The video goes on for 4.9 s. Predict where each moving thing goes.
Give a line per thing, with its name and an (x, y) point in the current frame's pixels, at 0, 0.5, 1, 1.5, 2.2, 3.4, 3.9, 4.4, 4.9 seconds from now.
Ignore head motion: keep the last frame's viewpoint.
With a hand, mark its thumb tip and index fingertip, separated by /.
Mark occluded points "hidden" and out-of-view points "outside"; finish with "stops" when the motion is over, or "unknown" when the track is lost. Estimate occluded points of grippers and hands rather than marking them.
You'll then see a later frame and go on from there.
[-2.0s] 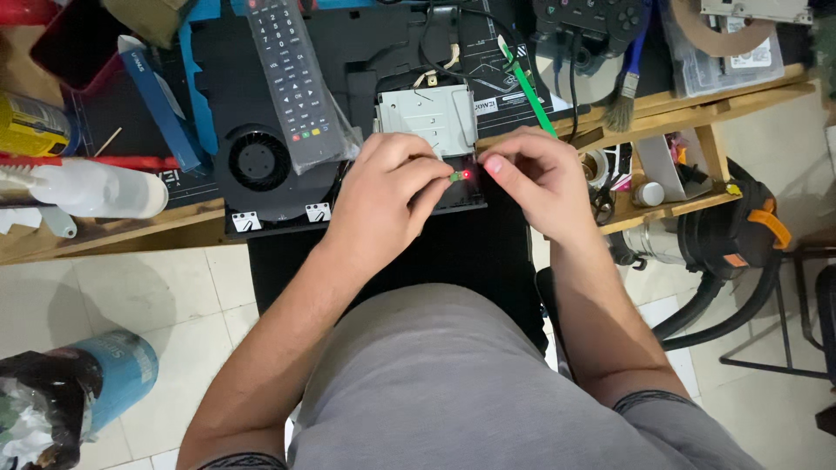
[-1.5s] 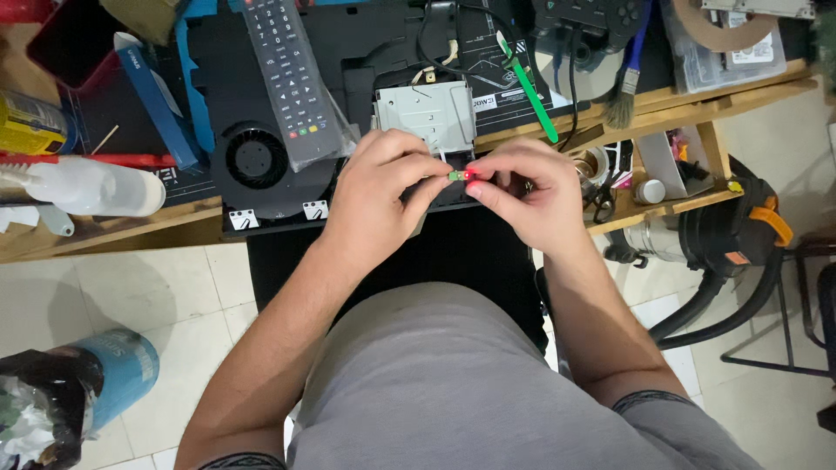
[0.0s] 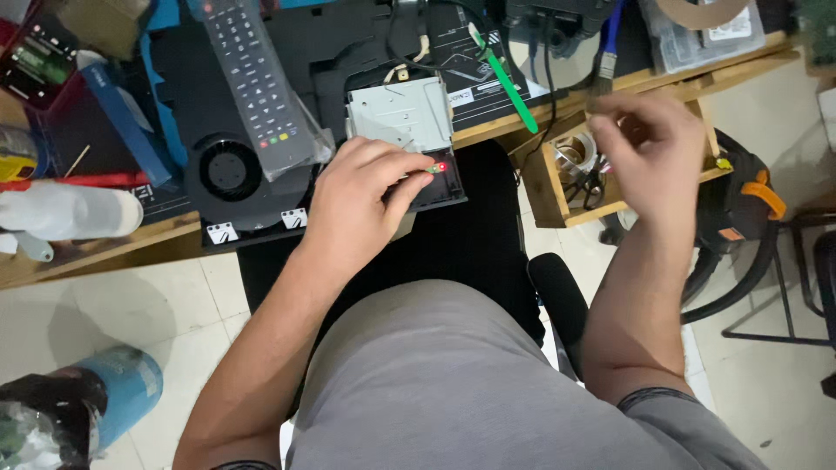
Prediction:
small green circuit board with LED: (435, 168) (436, 169) (441, 169) (455, 183) (455, 186) (452, 187) (452, 186) (452, 185) (456, 190)
left hand: (427, 174)/(428, 166) (429, 176)/(427, 167) (429, 175)/(432, 167) (444, 186)/(447, 181) (439, 191)/(447, 182) (435, 189)/(443, 184) (435, 188)/(440, 181) (435, 186)/(444, 179) (441, 196)/(446, 188)
right hand: (596, 113)/(596, 107) (524, 91)/(523, 84) (527, 78)/(531, 78) (472, 182)/(473, 183) (464, 188)/(466, 189) (468, 187)/(466, 188) (468, 189)/(464, 185) (462, 194)/(457, 193) (465, 192)/(456, 194)

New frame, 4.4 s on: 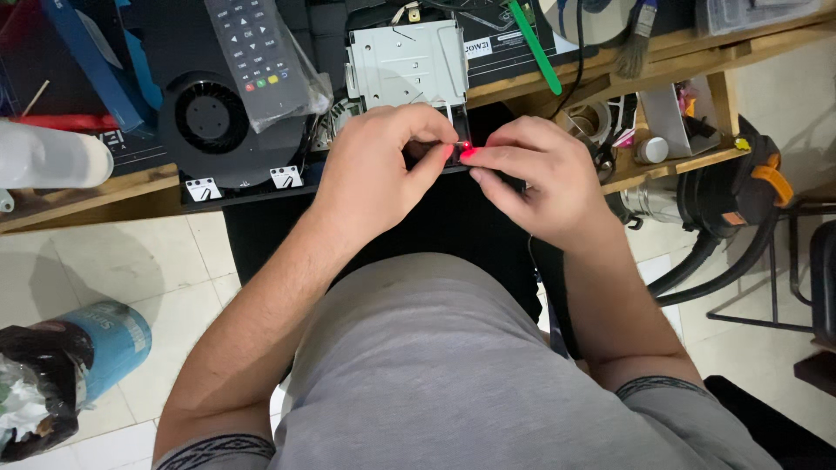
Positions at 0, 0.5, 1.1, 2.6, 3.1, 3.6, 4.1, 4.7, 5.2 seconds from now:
small green circuit board with LED: (462, 149) (466, 155) (467, 156) (467, 153) (469, 156) (472, 159) (475, 161) (470, 158) (468, 155)
left hand: (442, 149)/(453, 142) (449, 161)/(455, 153) (448, 162)/(459, 154) (459, 157)/(474, 146) (460, 158)/(470, 156) (464, 157)/(473, 162) (444, 161)/(474, 163) (464, 151)/(460, 161) (456, 152)/(458, 158)

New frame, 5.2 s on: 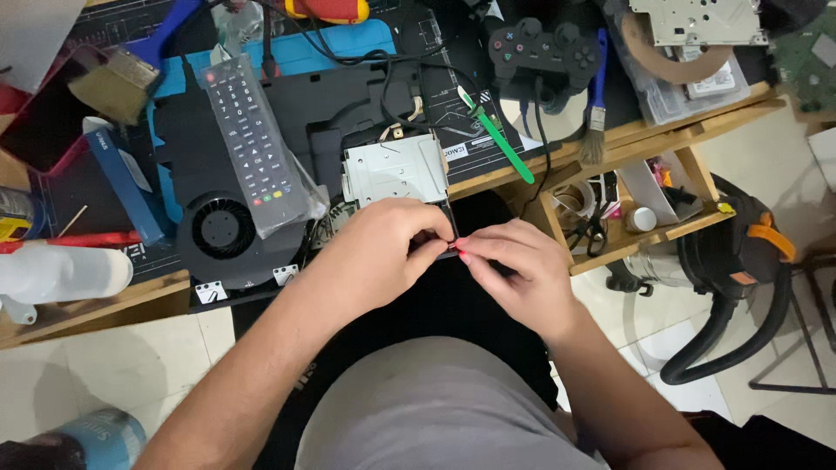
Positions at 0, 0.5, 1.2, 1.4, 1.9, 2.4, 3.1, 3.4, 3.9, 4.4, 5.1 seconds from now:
left hand: (441, 244)/(444, 248) (440, 243)/(447, 242) (443, 248)/(451, 240) (441, 245)/(450, 239) (426, 264)/(435, 248) (429, 262)/(438, 249) (436, 265)/(443, 252) (435, 260)/(439, 247) (439, 259)/(443, 247) (438, 263)/(448, 252) (439, 266)/(445, 248)

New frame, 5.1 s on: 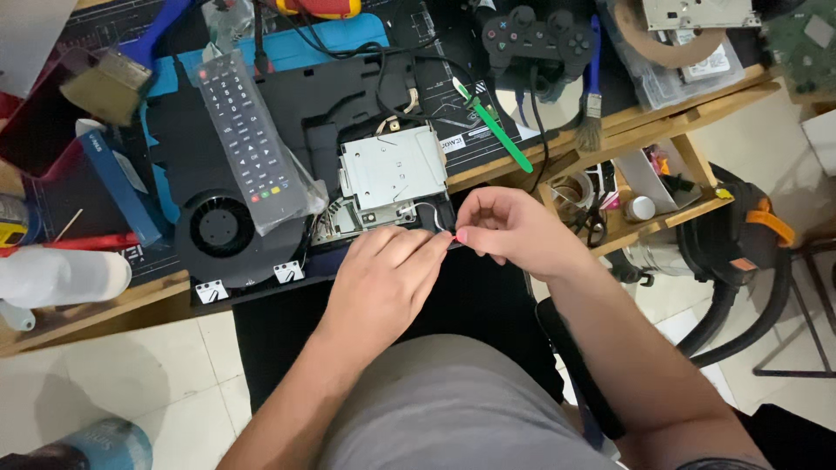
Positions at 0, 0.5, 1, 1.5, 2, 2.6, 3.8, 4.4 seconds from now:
left hand: (440, 257)/(445, 239) (438, 261)/(449, 237) (437, 257)/(445, 233) (433, 256)/(437, 233) (433, 258)/(444, 239) (434, 258)/(443, 239) (437, 256)/(438, 239) (419, 295)/(418, 268)
right hand: (461, 238)/(461, 231) (459, 236)/(460, 229) (462, 250)/(457, 232) (463, 241)/(455, 240) (461, 242)/(458, 237) (458, 246)/(456, 232) (461, 250)/(460, 229) (475, 270)/(480, 254)

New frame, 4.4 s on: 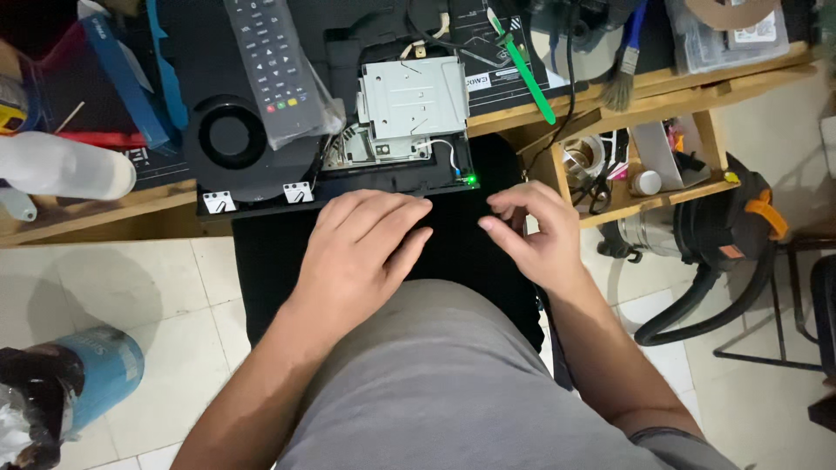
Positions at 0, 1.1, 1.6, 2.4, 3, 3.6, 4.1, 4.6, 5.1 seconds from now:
left hand: (427, 231)/(431, 204) (425, 196)/(436, 179) (437, 200)/(443, 171) (407, 252)/(370, 307) (412, 312)/(393, 297) (369, 360)/(348, 347) (374, 360)/(354, 352) (387, 359)/(371, 408) (408, 376)/(391, 397)
right hand: (482, 217)/(490, 202) (460, 211)/(475, 162) (461, 204)/(485, 149) (449, 258)/(490, 290) (434, 345)/(456, 337) (396, 385)/(409, 380) (394, 397)/(429, 401) (431, 375)/(465, 398) (440, 408)/(471, 405)

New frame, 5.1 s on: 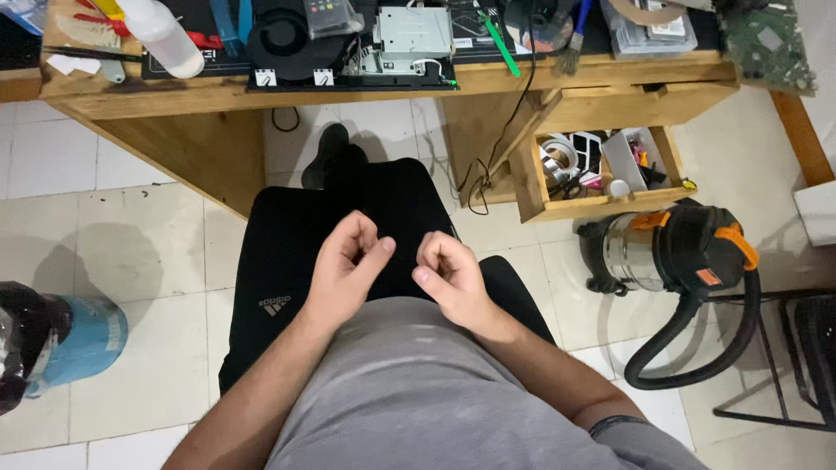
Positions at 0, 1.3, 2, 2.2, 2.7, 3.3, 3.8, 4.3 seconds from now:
wooden drawer full of supplies: (604, 171) (604, 167) (604, 193) (606, 210) (608, 234) (602, 239) (603, 240) (614, 220)
left hand: (387, 236)/(370, 252) (524, 273)/(542, 244) (532, 274)/(547, 250) (534, 289)/(551, 263) (537, 301)/(558, 278) (549, 310)/(567, 288) (551, 311)/(570, 292) (545, 295)/(561, 278)
right hand: (411, 264)/(439, 274) (583, 195)/(594, 221) (577, 240)/(585, 243) (587, 279)/(595, 278) (599, 338)/(605, 331) (591, 343)/(599, 336) (590, 343)/(598, 337) (610, 304)/(608, 306)

